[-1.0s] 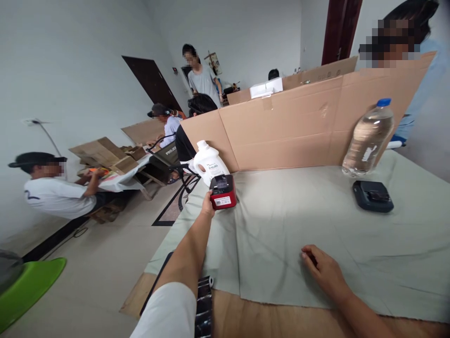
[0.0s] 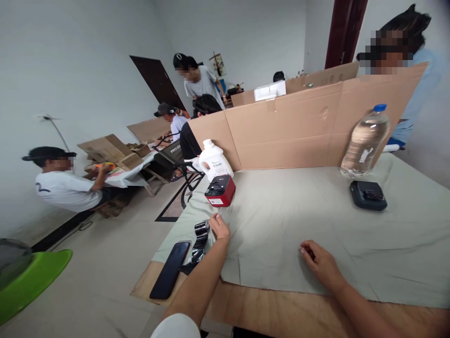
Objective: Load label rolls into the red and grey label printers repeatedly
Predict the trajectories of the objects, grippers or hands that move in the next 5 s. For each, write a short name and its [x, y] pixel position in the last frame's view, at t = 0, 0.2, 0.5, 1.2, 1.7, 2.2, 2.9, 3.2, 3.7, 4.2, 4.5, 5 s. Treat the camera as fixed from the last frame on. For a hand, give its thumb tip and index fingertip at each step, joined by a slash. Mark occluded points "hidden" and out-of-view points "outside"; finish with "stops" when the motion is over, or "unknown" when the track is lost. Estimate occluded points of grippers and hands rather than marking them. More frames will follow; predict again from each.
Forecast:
dark grey label printer: [368, 194] [368, 194] [370, 192] [302, 214] [283, 234] [289, 234] [291, 235] [289, 234] [291, 232] [290, 232] stops
left hand: [218, 215]/[219, 214] [219, 215]/[219, 214] [224, 213]/[225, 213] [271, 215]/[270, 212] [280, 229]/[275, 214] [279, 228]/[279, 215] [280, 228]/[279, 216] [279, 226]/[279, 215] [280, 227]/[278, 214] [280, 226]/[279, 215] [281, 228]/[281, 216] [280, 227]/[282, 217]
right hand: [303, 250]/[301, 249] [305, 249]/[303, 247] [343, 198]/[352, 189] [303, 218]/[307, 210] [287, 235]/[295, 218] [290, 234]/[298, 216] [298, 233]/[298, 215] [300, 227]/[300, 213] [300, 237]/[298, 213] [301, 236]/[298, 214] [303, 223]/[301, 214] [302, 223]/[299, 219]

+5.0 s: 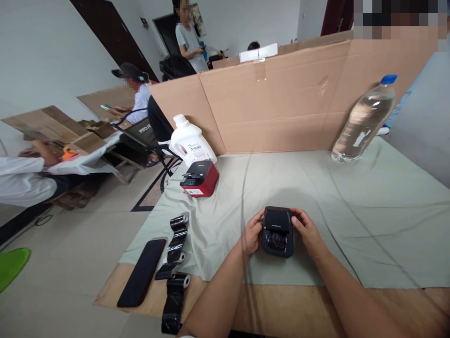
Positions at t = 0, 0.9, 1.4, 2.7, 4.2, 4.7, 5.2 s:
black label roll: [179, 224] [179, 224] [179, 224] [179, 223] [282, 247] stops
black label roll: hidden [280, 238] [284, 238] [197, 239] stops
left hand: [268, 222]/[270, 208] [269, 222]/[269, 216] [280, 232]/[282, 231] [174, 226]/[183, 211] [278, 240]/[293, 231] [277, 238]/[290, 228] [284, 236]/[287, 227]
right hand: [292, 216]/[288, 211] [292, 214]/[295, 228] stops

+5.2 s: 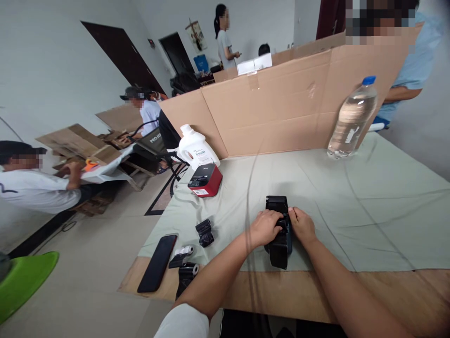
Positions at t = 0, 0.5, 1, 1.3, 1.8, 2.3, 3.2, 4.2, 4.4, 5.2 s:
red and black label printer: [205, 180] [205, 180] [205, 180] [205, 180] [205, 180] [205, 180] [205, 180] [213, 182] [233, 191] [269, 228]
dark grey label printer: [281, 230] [277, 235] [276, 234] [277, 237] [272, 230] [274, 215] [355, 175] stops
black label roll: [279, 237] [277, 250] [277, 250] [277, 250] [272, 245] [270, 199] [361, 163] stops
left hand: [281, 227]/[284, 218] [254, 218]/[258, 213] [270, 227]/[267, 212] [271, 231]/[269, 213] [264, 222]/[261, 209] [253, 213]/[252, 206] [271, 223]/[271, 222] [219, 183]/[208, 181] [238, 194]/[226, 189] [244, 220]/[249, 215]
right hand: [289, 208]/[289, 218] [297, 205]/[286, 213] [278, 223]/[281, 213] [277, 232]/[276, 215] [279, 217]/[276, 210] [283, 212]/[281, 205] [328, 196]/[329, 189] [318, 226]/[314, 219] [318, 225]/[315, 219] [307, 220]/[304, 211]

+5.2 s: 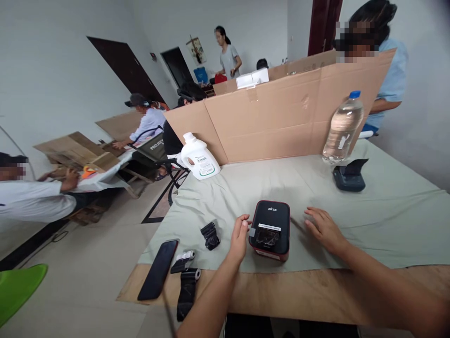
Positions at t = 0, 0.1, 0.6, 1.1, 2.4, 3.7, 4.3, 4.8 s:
black label roll: [210, 236] [210, 236] [210, 236] [210, 236] [210, 236] [210, 236] [210, 236] [230, 238]
black label roll: hidden hidden hidden hidden [276, 230] [212, 246] [193, 239] [194, 234]
left hand: [246, 223]/[250, 218] [243, 222]/[251, 216] [240, 236]/[253, 225] unknown
right hand: [306, 222]/[302, 214] [297, 222]/[293, 208] [285, 242]/[287, 219] [300, 235]/[294, 217] [305, 222]/[300, 213] [299, 220]/[297, 216] stops

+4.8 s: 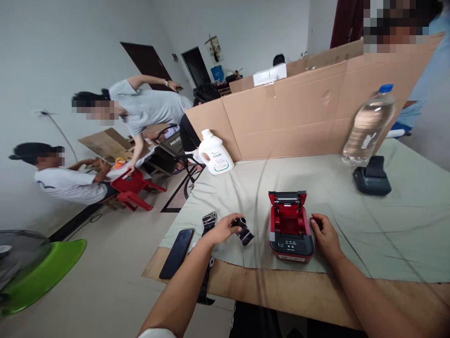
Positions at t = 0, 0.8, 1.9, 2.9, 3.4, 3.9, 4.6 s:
black label roll: [243, 231] [291, 232] [289, 209] [289, 212] [289, 236] [289, 245] [287, 240]
left hand: [241, 231]/[246, 221] [294, 230]/[295, 224] [280, 204]/[285, 190] [286, 219]/[281, 212] [280, 231]/[284, 226] [274, 213]/[278, 202] [275, 222]/[282, 212]
right hand: [312, 220]/[312, 216] [312, 219]/[312, 216] [299, 216]/[298, 208] [295, 222]/[299, 220] [303, 233]/[293, 229] [308, 252]/[296, 245] [303, 245]/[294, 236]

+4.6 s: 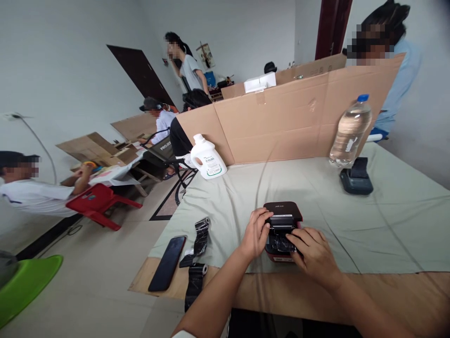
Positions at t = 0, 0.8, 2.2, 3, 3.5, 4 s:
red and black label printer: [283, 230] [283, 230] [259, 213] [213, 183] stops
left hand: [268, 224]/[274, 214] [271, 243]/[276, 228] [240, 214]/[245, 210] [204, 182]/[202, 182] [254, 212]/[258, 214] [262, 212]/[262, 214]
right hand: [294, 246]/[286, 237] [280, 254]/[287, 228] [291, 234]/[287, 227] [286, 237]/[283, 237] [301, 250]/[298, 253] unknown

